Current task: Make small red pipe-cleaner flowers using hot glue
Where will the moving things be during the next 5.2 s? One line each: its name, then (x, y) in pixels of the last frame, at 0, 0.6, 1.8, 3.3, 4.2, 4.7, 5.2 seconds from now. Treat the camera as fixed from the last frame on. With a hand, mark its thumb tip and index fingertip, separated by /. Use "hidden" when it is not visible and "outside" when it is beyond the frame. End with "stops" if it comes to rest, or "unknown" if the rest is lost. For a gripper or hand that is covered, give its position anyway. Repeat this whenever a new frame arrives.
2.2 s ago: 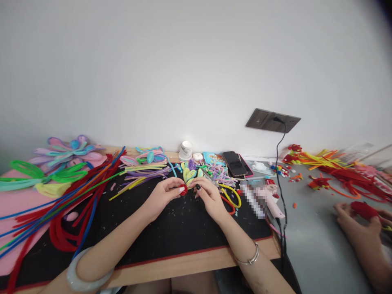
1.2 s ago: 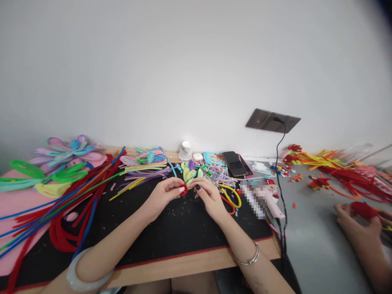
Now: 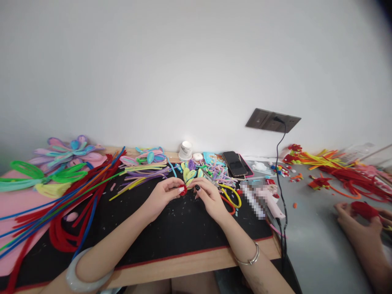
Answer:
right hand: (197, 186)/(187, 187) (198, 186)/(188, 187) (192, 193)/(187, 188) (195, 190)/(193, 190) (190, 193)/(186, 195) (192, 193)/(188, 193) (192, 192)/(189, 193)

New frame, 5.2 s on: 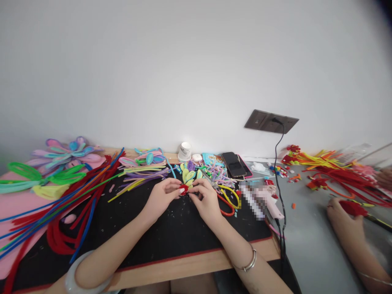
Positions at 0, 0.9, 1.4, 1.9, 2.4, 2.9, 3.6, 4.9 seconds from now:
left hand: (185, 190)/(182, 185) (183, 186)/(180, 183) (186, 190)/(184, 184) (186, 189)/(183, 184) (183, 186)/(180, 182) (184, 188)/(183, 184) (187, 192)/(188, 187) (186, 192)/(187, 193)

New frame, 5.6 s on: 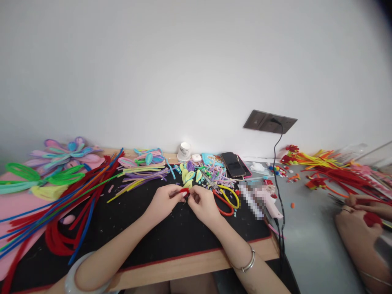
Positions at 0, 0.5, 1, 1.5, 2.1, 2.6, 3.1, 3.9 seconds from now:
small red pipe-cleaner flower: (184, 191) (185, 190) (185, 190) (179, 186) (177, 184) (178, 183) (174, 178) (174, 179)
red and yellow scissors: (224, 196) (224, 196) (224, 196) (219, 199) (219, 194) (224, 183) (202, 191) (194, 193)
left hand: (186, 194)/(187, 196) (187, 192)/(188, 195) (188, 192)/(188, 194) (183, 187)/(182, 187) (181, 184)/(180, 184) (179, 183)/(180, 181) (175, 179)/(175, 177) (176, 180)/(175, 180)
right hand: (191, 198)/(190, 201) (193, 196)/(190, 198) (194, 196)/(191, 196) (217, 186)/(217, 189) (227, 200)/(227, 198) (221, 181)/(224, 189) (202, 196)/(207, 192) (197, 201)/(202, 198)

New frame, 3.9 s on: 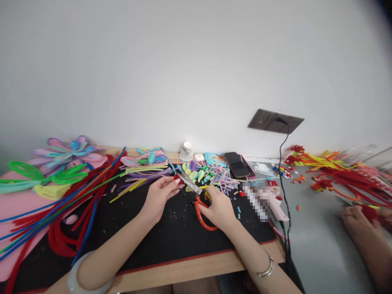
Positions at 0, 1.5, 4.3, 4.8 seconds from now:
red and yellow scissors: (198, 194) (217, 187) (226, 193) (226, 193)
left hand: (179, 180)/(178, 180) (183, 183)/(182, 180) (175, 176)/(170, 173) (174, 175)/(169, 172)
right hand: (200, 202)/(205, 199) (218, 188)/(221, 187) (107, 195)/(75, 204) (96, 207)/(79, 219)

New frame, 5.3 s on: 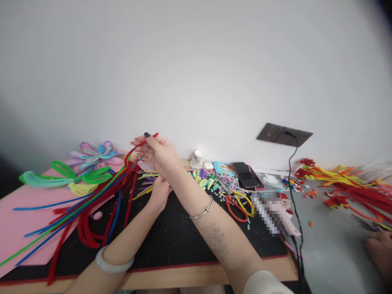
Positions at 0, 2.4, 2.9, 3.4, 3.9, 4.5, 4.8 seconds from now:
small red pipe-cleaner flower: hidden (183, 181) (189, 186) (189, 188) (191, 188) (201, 198) (202, 200)
pink hot glue gun: (282, 214) (282, 214) (279, 209) (281, 209) (284, 200) (242, 202) (234, 202)
red pipe cleaner: (132, 152) (220, 190) stops
left hand: (175, 172)/(175, 170) (184, 180)/(183, 177) (191, 186)/(187, 182) (191, 186)/(189, 184) (193, 188)/(191, 185) (202, 198)/(200, 194) (203, 199)/(201, 195)
right hand: (145, 135)/(137, 140) (176, 206)/(180, 210) (280, 214)/(284, 205) (279, 218)/(291, 213) (276, 211)/(276, 209) (244, 209)/(236, 211) (234, 208)/(230, 213)

